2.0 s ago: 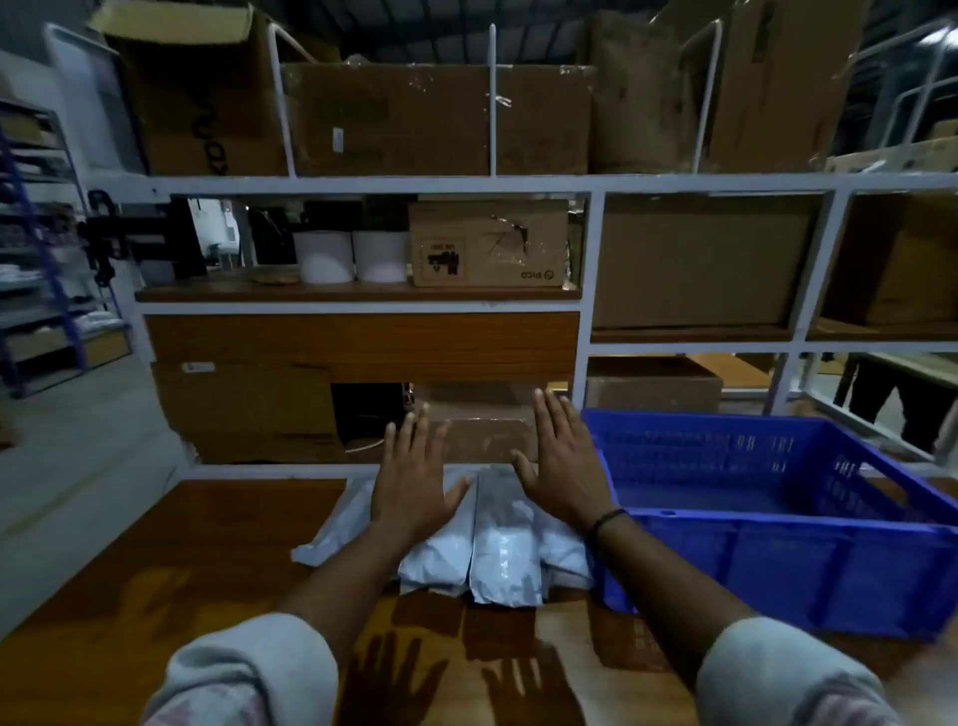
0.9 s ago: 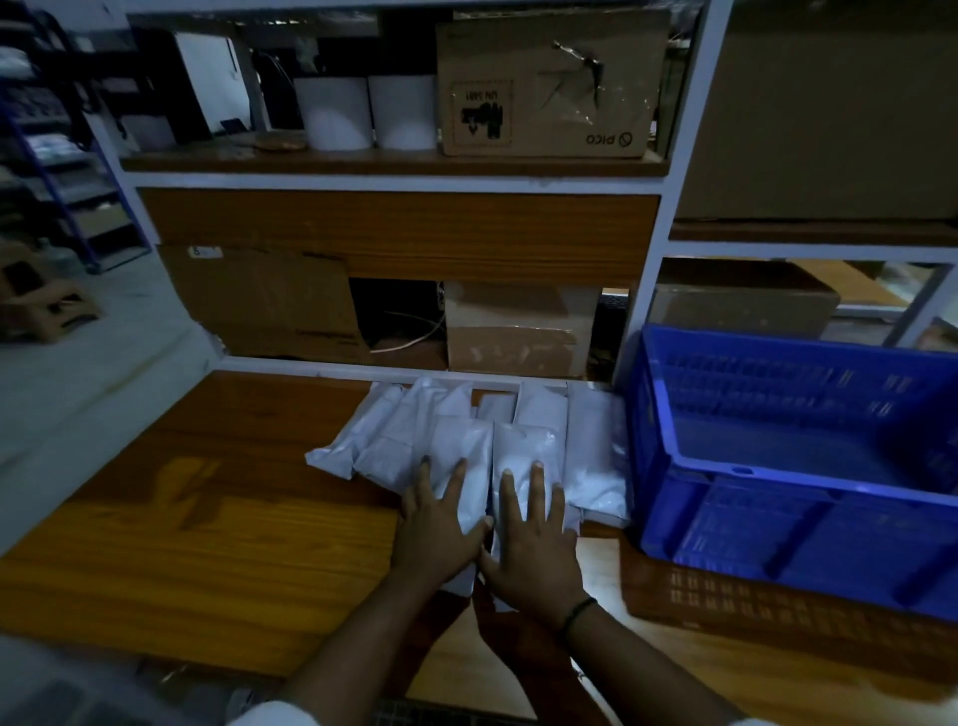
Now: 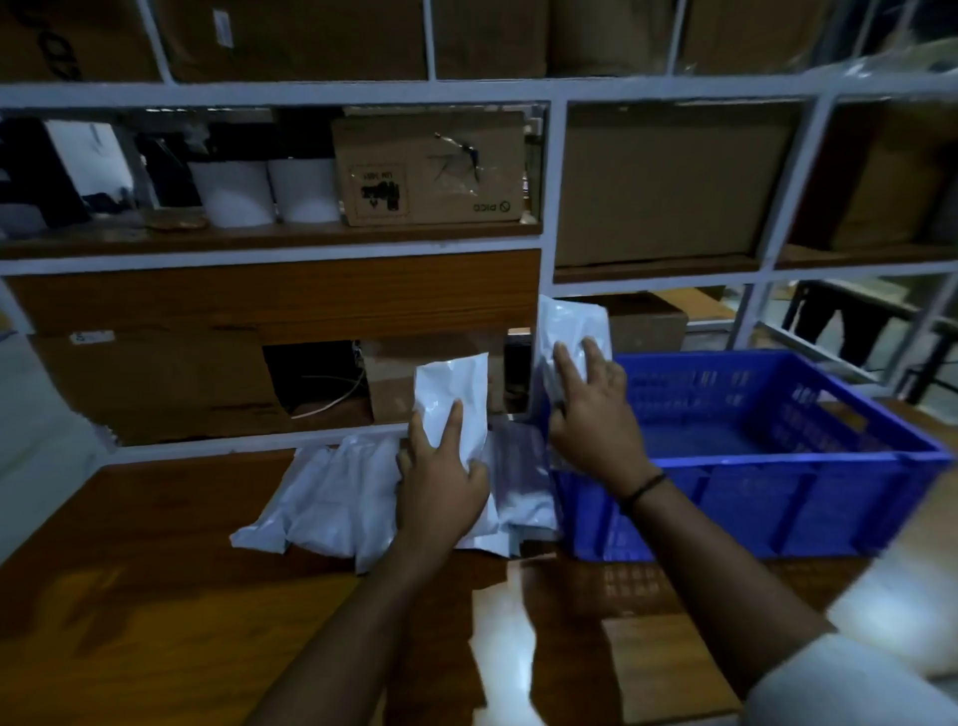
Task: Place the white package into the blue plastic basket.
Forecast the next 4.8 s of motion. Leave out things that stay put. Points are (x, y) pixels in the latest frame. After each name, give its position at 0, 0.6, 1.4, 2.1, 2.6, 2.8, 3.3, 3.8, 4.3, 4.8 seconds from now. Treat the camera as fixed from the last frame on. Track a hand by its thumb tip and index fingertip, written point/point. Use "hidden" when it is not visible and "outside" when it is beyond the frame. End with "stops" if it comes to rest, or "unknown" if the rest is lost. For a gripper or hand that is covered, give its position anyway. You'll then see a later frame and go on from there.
white plastic package: (454, 434) (609, 374) (595, 444) (598, 472) stops
white plastic package: (576, 367) (650, 385) (652, 437) (634, 471) (643, 469) (637, 477) stops
white plastic package: (484, 477) (484, 477) (484, 477) (484, 477) (484, 477) (484, 477) (484, 477) (463, 509) (428, 539) (424, 534)
white plastic package: (524, 479) (524, 479) (524, 479) (524, 479) (524, 479) (524, 479) (524, 479) (509, 492) (482, 520) (483, 521)
left hand: (477, 457)/(456, 399) (627, 384)/(601, 344) (619, 455)/(585, 426) (624, 501)/(590, 456) (626, 503)/(602, 492) (612, 427)/(608, 411) (477, 429)/(458, 417) (473, 496)/(454, 463) (445, 544)/(433, 499) (447, 552)/(424, 490)
right hand: (559, 406)/(563, 340) (634, 405)/(632, 367) (627, 456)/(627, 420) (621, 486)/(609, 451) (631, 483)/(610, 437) (618, 431)/(608, 384) (497, 418)/(504, 364) (491, 482)/(507, 458) (452, 537)/(470, 482) (460, 539)/(467, 481)

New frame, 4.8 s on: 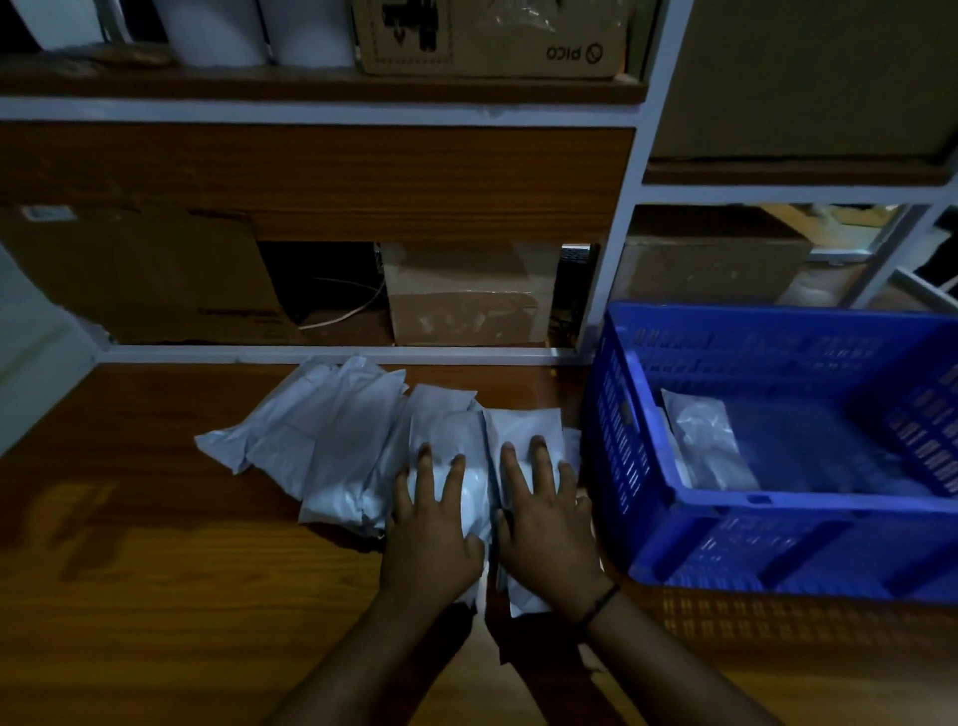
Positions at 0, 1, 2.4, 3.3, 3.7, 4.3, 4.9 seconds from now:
white plastic package: (711, 446) (711, 446) (711, 446) (719, 466) (736, 456) (763, 454) (763, 454)
white plastic package: (454, 501) (775, 342) (785, 464) (806, 459) (801, 463) (836, 456) (836, 456)
white plastic package: (528, 501) (847, 327) (850, 463) stops
left hand: (480, 526)/(456, 448) (743, 342)/(717, 272) (787, 478)/(745, 399) (695, 465)/(689, 433) (733, 513)/(729, 423) (743, 392)/(731, 310) (503, 436)/(485, 388)
right hand: (497, 513)/(511, 444) (774, 352)/(792, 276) (827, 476)/(796, 431) (840, 505)/(772, 457) (833, 483)/(770, 440) (790, 386)/(776, 309) (562, 380)/(577, 301)

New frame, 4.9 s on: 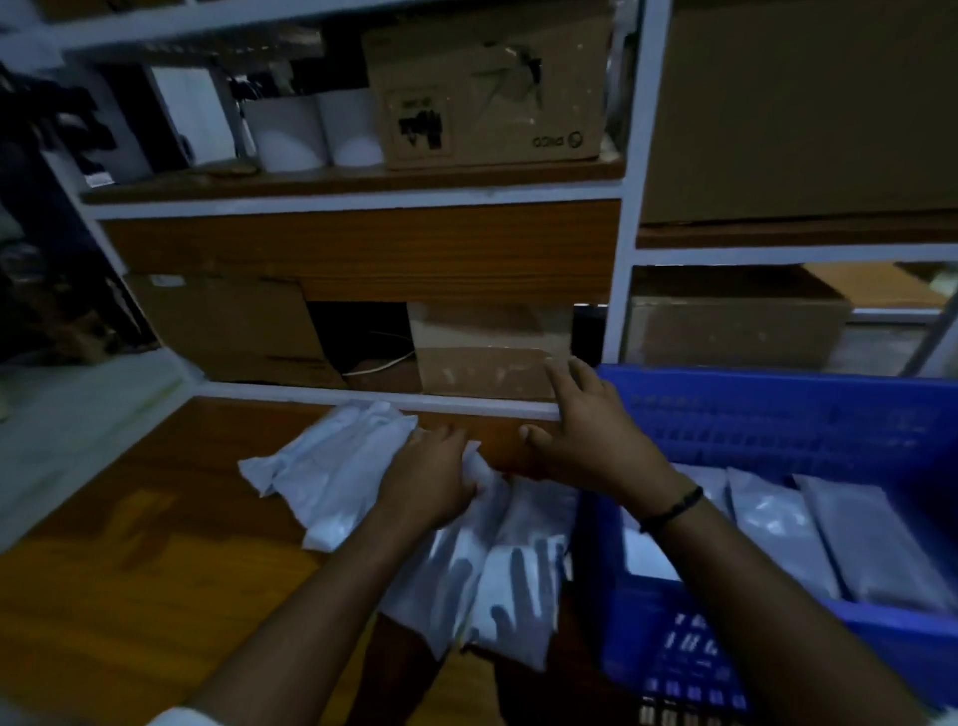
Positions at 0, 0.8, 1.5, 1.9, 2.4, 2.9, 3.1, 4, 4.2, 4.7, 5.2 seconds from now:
white plastic package: (449, 554) (427, 533) (427, 526) (425, 507) (454, 399) (698, 431) (761, 437) (743, 503) (709, 492) (701, 507) (675, 513)
white plastic package: (524, 569) (509, 576) (509, 571) (505, 535) (548, 420) (807, 422) (928, 475) outside outside (927, 537) (927, 537)
left hand: (476, 484)/(468, 436) (447, 538)/(425, 482) (453, 583)/(451, 501) (450, 520)/(442, 461) (493, 406)/(478, 347) (696, 437)/(678, 378) (748, 445)/(727, 387) (730, 500)/(710, 448) (712, 497)/(687, 444) (682, 569)/(665, 474) (712, 564)/(644, 464)
right hand: (518, 432)/(542, 358) (465, 587)/(498, 518) (472, 565)/(493, 504) (460, 527)/(488, 468) (505, 409)/(534, 341) (792, 428)/(797, 347) (926, 471)/(900, 397) outside/(943, 522) (931, 524)/(892, 485) (762, 535)/(732, 490) (766, 529)/(723, 452)

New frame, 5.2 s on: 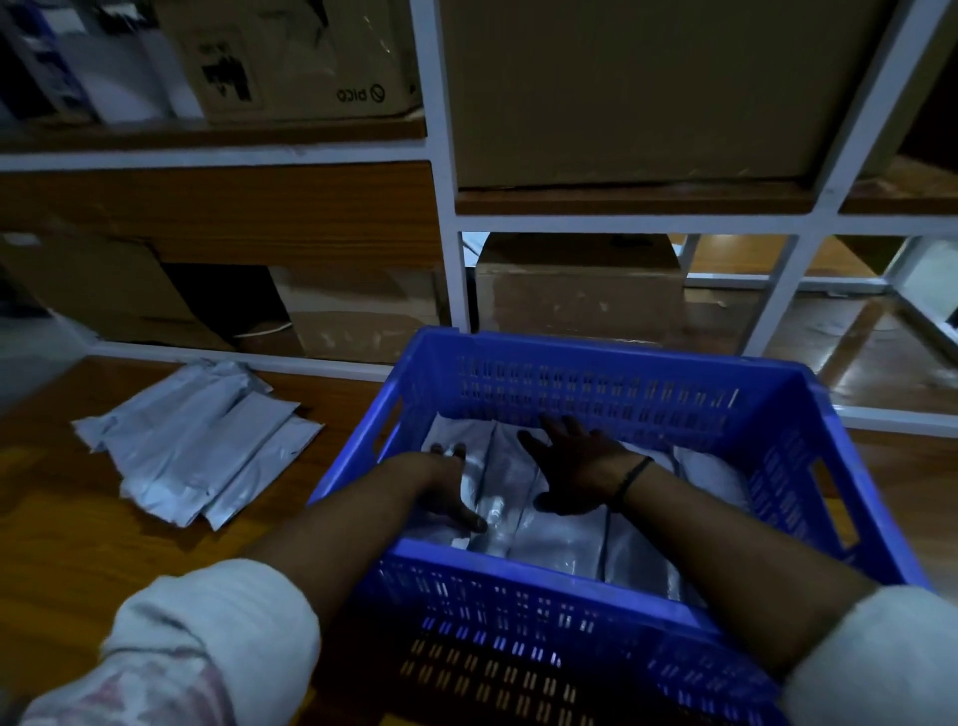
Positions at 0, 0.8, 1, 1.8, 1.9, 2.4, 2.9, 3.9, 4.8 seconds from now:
white plastic package: (451, 482) (423, 478) stops
white plastic package: (180, 434) (180, 434) (180, 434) (172, 443) (180, 442) (212, 460) (214, 471) (251, 365) (484, 467)
white plastic package: (219, 457) (219, 457) (219, 457) (218, 465) (216, 465) (237, 474) (275, 492) (286, 389) (566, 491)
left hand: (483, 530)/(460, 434) (324, 372)/(314, 328) (252, 393)/(246, 363) (181, 458)/(176, 403) (180, 447)/(164, 393) (211, 470)/(201, 420) (214, 459)/(200, 419) (255, 356)/(257, 313) (519, 452)/(486, 418)
right hand: (533, 499)/(518, 424) (333, 399)/(357, 323) (244, 402)/(272, 328) (208, 479)/(223, 431) (218, 483)/(226, 432) (198, 471)/(221, 433) (231, 496)/(257, 437) (267, 368)/(278, 315) (528, 448)/(533, 432)

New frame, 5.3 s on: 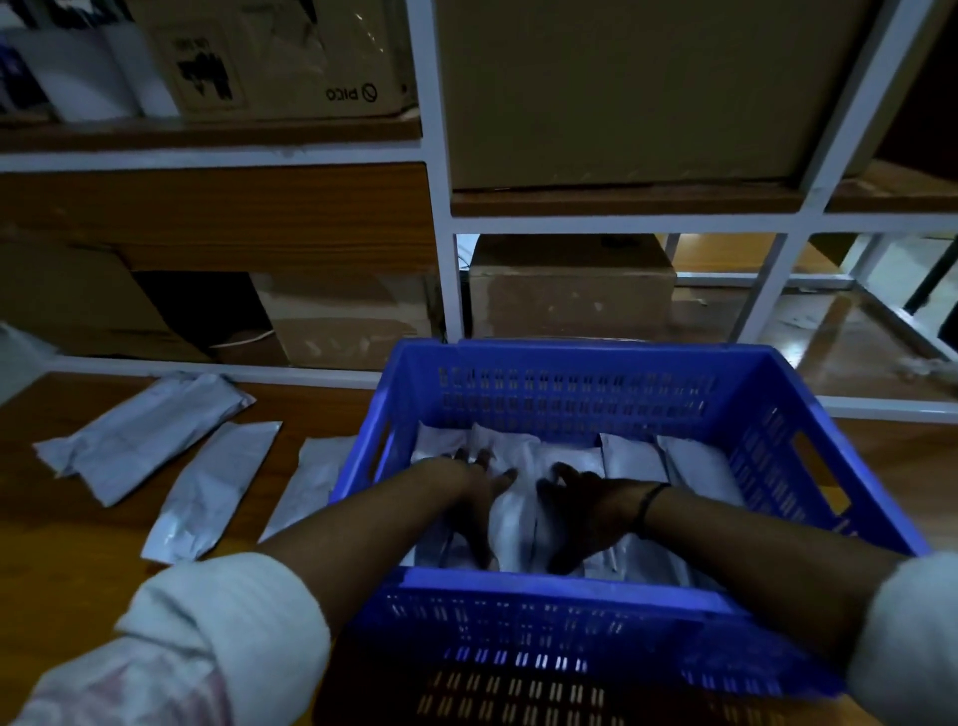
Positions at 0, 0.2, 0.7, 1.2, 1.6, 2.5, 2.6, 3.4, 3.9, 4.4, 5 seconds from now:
white plastic package: (506, 497) (502, 491) (510, 495) (508, 481) (476, 485) stops
white plastic package: (572, 506) (572, 503) (575, 502) (572, 500) (478, 490) hidden hidden hidden hidden hidden hidden
white plastic package: (213, 491) (213, 491) (213, 491) (213, 491) (213, 491) (210, 474) (207, 479) (195, 511) (189, 403) (504, 442) (574, 488)
white plastic package: (310, 486) (310, 486) (310, 486) (310, 486) (310, 486) (281, 500) (285, 501) (260, 519) (241, 411) (607, 452) (658, 499)
left hand: (495, 564)/(515, 458) (506, 552)/(508, 448) (487, 562)/(516, 454) (494, 543)/(509, 441) (426, 392)/(430, 310) (236, 518)/(229, 451) (229, 529)/(223, 460) (215, 507)/(219, 453) (225, 389)/(217, 327) (540, 430)/(539, 370) (604, 535)/(591, 446)
right hand: (552, 564)/(540, 471) (551, 545)/(540, 452) (555, 558)/(542, 454) (553, 527)/(538, 446) (450, 413)/(470, 337) (238, 492)/(288, 438) (245, 513)/(287, 449) (241, 526)/(255, 461) (236, 408)/(250, 331) (597, 453)/(590, 370) (649, 501)/(643, 431)

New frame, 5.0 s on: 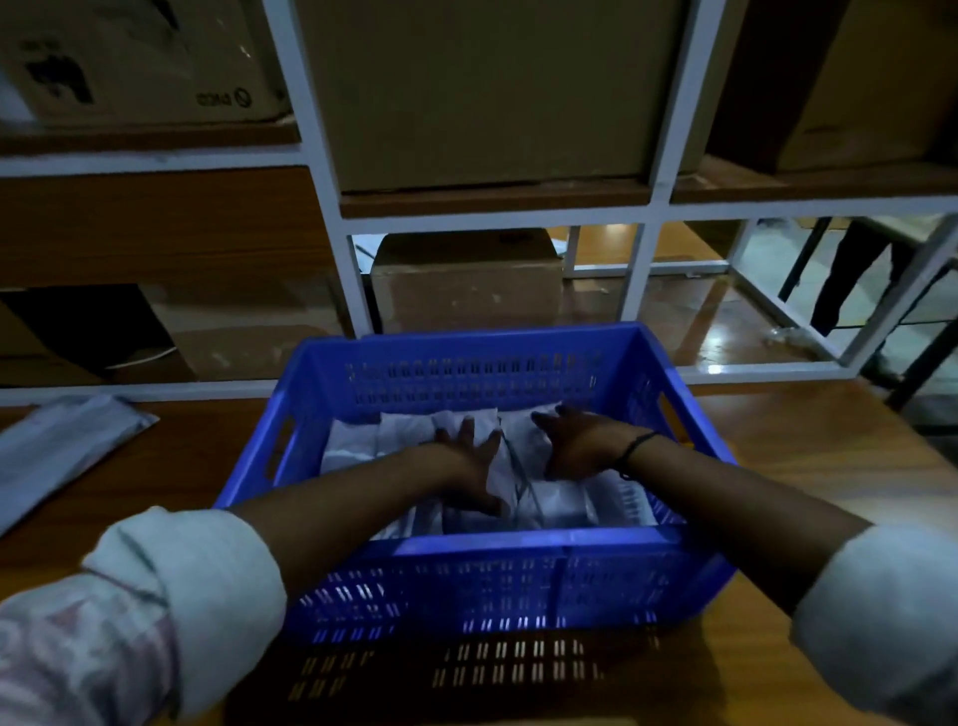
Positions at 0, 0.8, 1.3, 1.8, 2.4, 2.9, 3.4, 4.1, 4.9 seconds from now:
white plastic package: (476, 467) (475, 467) (474, 498) (476, 528) (468, 564) (318, 623) (318, 623) hidden hidden
white plastic package: (546, 467) (536, 466) (540, 492) (549, 531) (537, 566) (402, 618) (402, 618) hidden hidden
white plastic package: (27, 439) (27, 439) (27, 439) (27, 439) (27, 439) (27, 439) (27, 439) (13, 456) (71, 480)
white plastic package: (63, 460) (63, 460) (63, 460) (63, 460) (63, 460) (63, 460) (63, 460) (60, 458) (113, 500)
left hand: (504, 506)/(493, 427) (479, 530)/(477, 430) (480, 565)/(480, 453) (505, 573)/(480, 466) (471, 595)/(465, 497) (388, 567)/(378, 459) outside outside outside
right hand: (540, 469)/(536, 408) (534, 521)/(527, 450) (541, 541)/(527, 458) (554, 561)/(539, 507) (546, 598)/(528, 531) (433, 574)/(435, 479) outside outside outside

